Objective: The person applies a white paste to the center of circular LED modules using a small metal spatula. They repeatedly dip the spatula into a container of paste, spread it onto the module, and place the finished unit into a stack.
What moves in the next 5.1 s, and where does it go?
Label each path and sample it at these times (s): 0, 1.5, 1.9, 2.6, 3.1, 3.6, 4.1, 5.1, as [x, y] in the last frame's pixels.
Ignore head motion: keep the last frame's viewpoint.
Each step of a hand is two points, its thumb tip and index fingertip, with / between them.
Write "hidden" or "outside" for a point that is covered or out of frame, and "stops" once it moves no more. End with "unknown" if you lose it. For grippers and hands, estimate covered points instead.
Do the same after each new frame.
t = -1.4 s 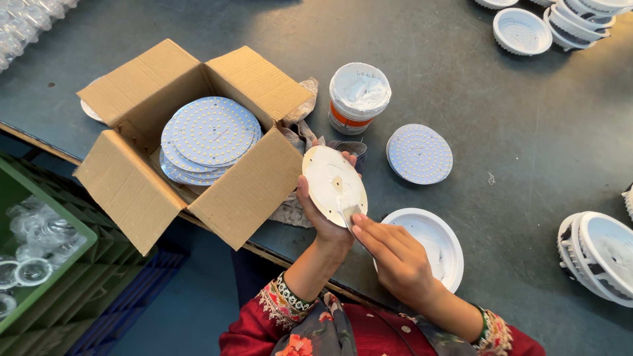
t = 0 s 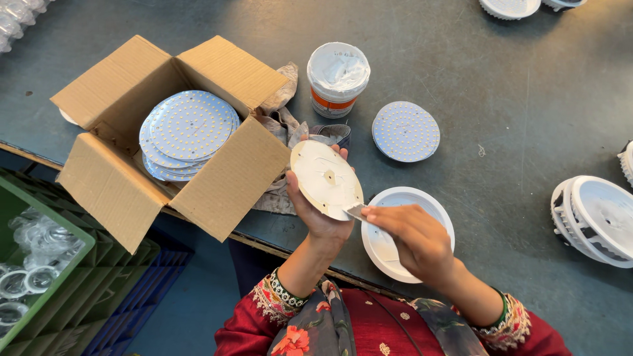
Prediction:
small metal spatula: [358, 213] [342, 201] [357, 169] [356, 184] [353, 202] [386, 197] [434, 193] [544, 236]
round LED board: [326, 180] [342, 186] [341, 193] [334, 197] [341, 199] [341, 193] [361, 181] [451, 212]
round white lamp housing: [408, 234] [408, 234] [408, 234] [408, 234] [408, 234] [408, 234] [408, 234] [428, 213]
left hand: [285, 175]/[307, 139] [304, 191]/[330, 141] [304, 197]/[333, 143] [298, 195]/[327, 145] [308, 197]/[332, 144] [296, 184]/[332, 140] [315, 172]/[346, 139] [379, 199]/[372, 183]
right hand: [387, 225]/[372, 214] [369, 218]/[354, 206] [383, 184]/[370, 170] [380, 197]/[368, 186] [381, 219]/[370, 205] [405, 208]/[393, 195] [457, 218]/[457, 204] [564, 248]/[561, 238]

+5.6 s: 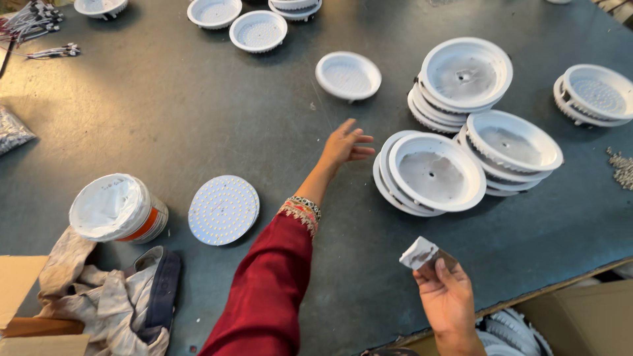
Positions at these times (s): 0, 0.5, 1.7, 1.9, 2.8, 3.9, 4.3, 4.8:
small metal spatula: [426, 257] [408, 258] [264, 274] [266, 275] [266, 337] [173, 214] [143, 174] [172, 153]
round LED board: [348, 78] [377, 15] hidden hidden hidden hidden hidden hidden
round white lamp housing: [348, 76] [377, 15] hidden hidden hidden hidden hidden hidden
round white lamp housing: [436, 172] [433, 171] [269, 301] [267, 303] [265, 305] [267, 310] [269, 309] [272, 307]
left hand: [360, 132]/[355, 120] [401, 163]/[379, 147] [241, 291]/[242, 272] [241, 292]/[243, 273] [233, 292]/[239, 274] [239, 295]/[242, 279] stops
right hand: [443, 262]/[435, 254] [424, 260]/[419, 255] [284, 284]/[266, 276] [284, 285]/[268, 274] [289, 352]/[267, 342] [161, 181]/[166, 179] [150, 172]/[136, 172] [178, 153]/[171, 147]

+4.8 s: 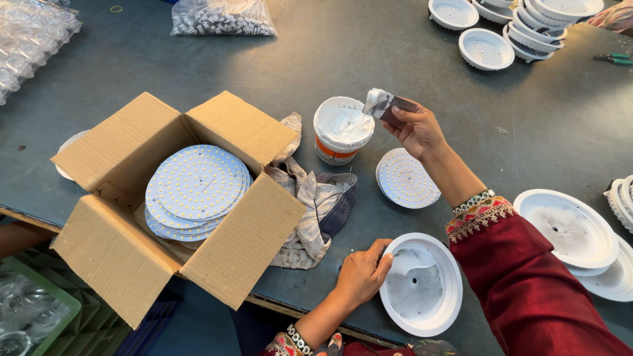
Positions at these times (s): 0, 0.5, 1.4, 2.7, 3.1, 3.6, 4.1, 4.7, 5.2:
small metal spatula: [389, 106] [361, 129] [382, 119] [414, 251] [408, 242] [411, 243] [408, 246] [420, 290] [447, 250]
round white lamp housing: [419, 284] [421, 283] [419, 282] [400, 267] [399, 266] [399, 267] [399, 267] [400, 265] [434, 262]
left hand: [390, 255]/[392, 244] [392, 255]/[394, 242] [395, 257]/[393, 243] [375, 246]/[372, 231] [374, 248]/[372, 232] [373, 248]/[371, 234] [372, 248]/[371, 233] [370, 246]/[368, 232] [371, 268]/[364, 253]
right hand: [395, 109]/[391, 101] [376, 128]/[365, 123] [391, 118]/[390, 114] [429, 265]/[421, 253] [421, 251]/[412, 241] [425, 254]/[418, 244] [419, 254]/[413, 246] [441, 308]/[424, 292] [467, 265]/[457, 250]

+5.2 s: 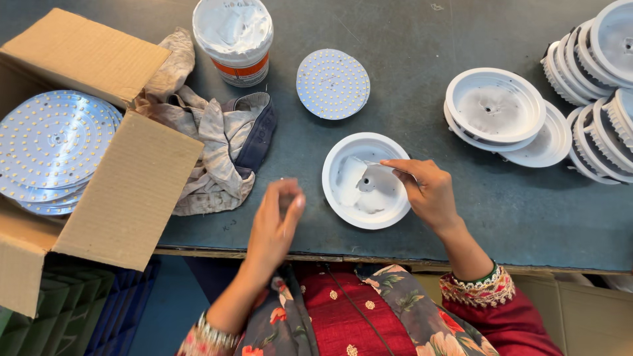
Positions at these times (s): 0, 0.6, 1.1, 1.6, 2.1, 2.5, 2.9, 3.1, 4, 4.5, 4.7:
small metal spatula: [378, 164] [359, 164] [356, 184] [373, 174] [386, 191] [368, 175] [376, 163] [376, 179] [382, 174] [378, 198] [394, 173]
left hand: [301, 201]/[295, 188] [339, 161]/[343, 152] [337, 161]/[341, 153] [336, 160]/[340, 151] [336, 160]/[340, 153] [335, 160]/[340, 152] [336, 160]/[340, 152] [336, 159]/[339, 151] [334, 159]/[337, 151] [331, 159]/[333, 149] [334, 197]/[325, 182]
right hand: [400, 175]/[387, 162] [380, 175]/[364, 164] [375, 198]/[357, 186] [388, 188]/[375, 180] [406, 207]/[387, 197] [383, 187]/[367, 177] [392, 178]/[378, 165] [391, 196]/[374, 182] [397, 191]/[388, 176] [402, 211]/[384, 197] [416, 187]/[405, 172]

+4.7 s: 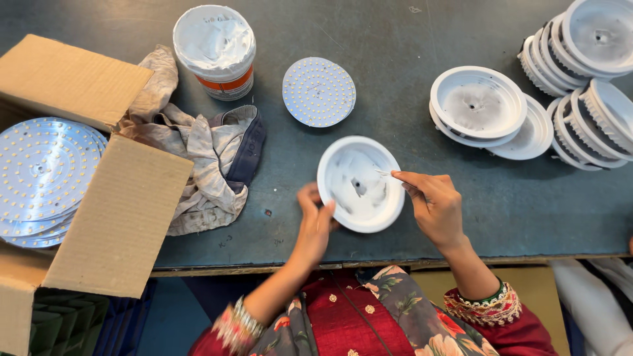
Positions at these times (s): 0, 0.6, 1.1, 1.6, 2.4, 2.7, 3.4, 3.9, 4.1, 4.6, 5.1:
small metal spatula: [389, 174] [383, 176] [363, 176] [378, 199] [365, 205] [369, 171] [400, 183] [403, 190] [410, 187] [338, 182] [353, 213]
round LED board: [319, 92] [319, 92] [319, 92] [319, 92] [319, 92] [319, 92] [319, 92] [321, 92] [322, 119] [321, 166] [287, 151]
left hand: [330, 201]/[319, 186] [366, 147]/[361, 143] [333, 162]/[331, 154] [325, 160]/[327, 159] [315, 178]/[314, 168] [316, 178]/[314, 167] [329, 142]/[312, 95] [342, 125]/[331, 60] [302, 116]/[306, 66] [279, 163]/[311, 115] [249, 147]/[267, 105]
right hand: [411, 186]/[399, 172] [405, 187]/[393, 177] [377, 191]/[366, 184] [391, 212]/[377, 205] [390, 214]/[368, 204] [386, 183]/[373, 171] [408, 184]/[404, 176] [411, 192]/[404, 181] [415, 189]/[413, 176] [357, 204]/[345, 192] [378, 225]/[363, 215]

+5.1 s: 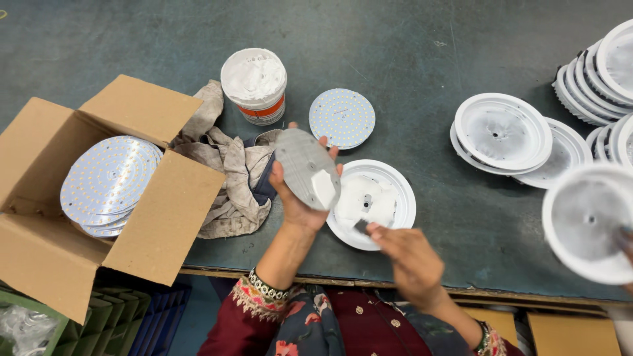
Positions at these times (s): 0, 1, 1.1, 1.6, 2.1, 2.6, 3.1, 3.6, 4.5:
small metal spatula: [365, 227] [345, 219] [349, 230] [349, 223] [348, 231] [354, 187] [333, 187] [338, 183] [349, 198]
round LED board: [308, 169] [326, 193] [320, 193] [321, 195] [318, 193] [329, 213] [333, 221] [329, 219] [328, 221]
left hand: [274, 166]/[293, 128] [291, 183]/[317, 150] [285, 183]/[309, 150] [286, 185]/[312, 152] [283, 189]/[303, 153] [302, 224]/[324, 161] [301, 227]/[334, 171] [303, 229]/[329, 165] [321, 244]/[323, 167]
right hand: [389, 240]/[374, 230] [373, 234]/[356, 225] [377, 240]/[359, 233] [376, 234]/[362, 224] [378, 240]/[358, 232] [384, 201]/[375, 188] [359, 208]/[341, 198] [363, 197]/[353, 187] [355, 202]/[352, 185]

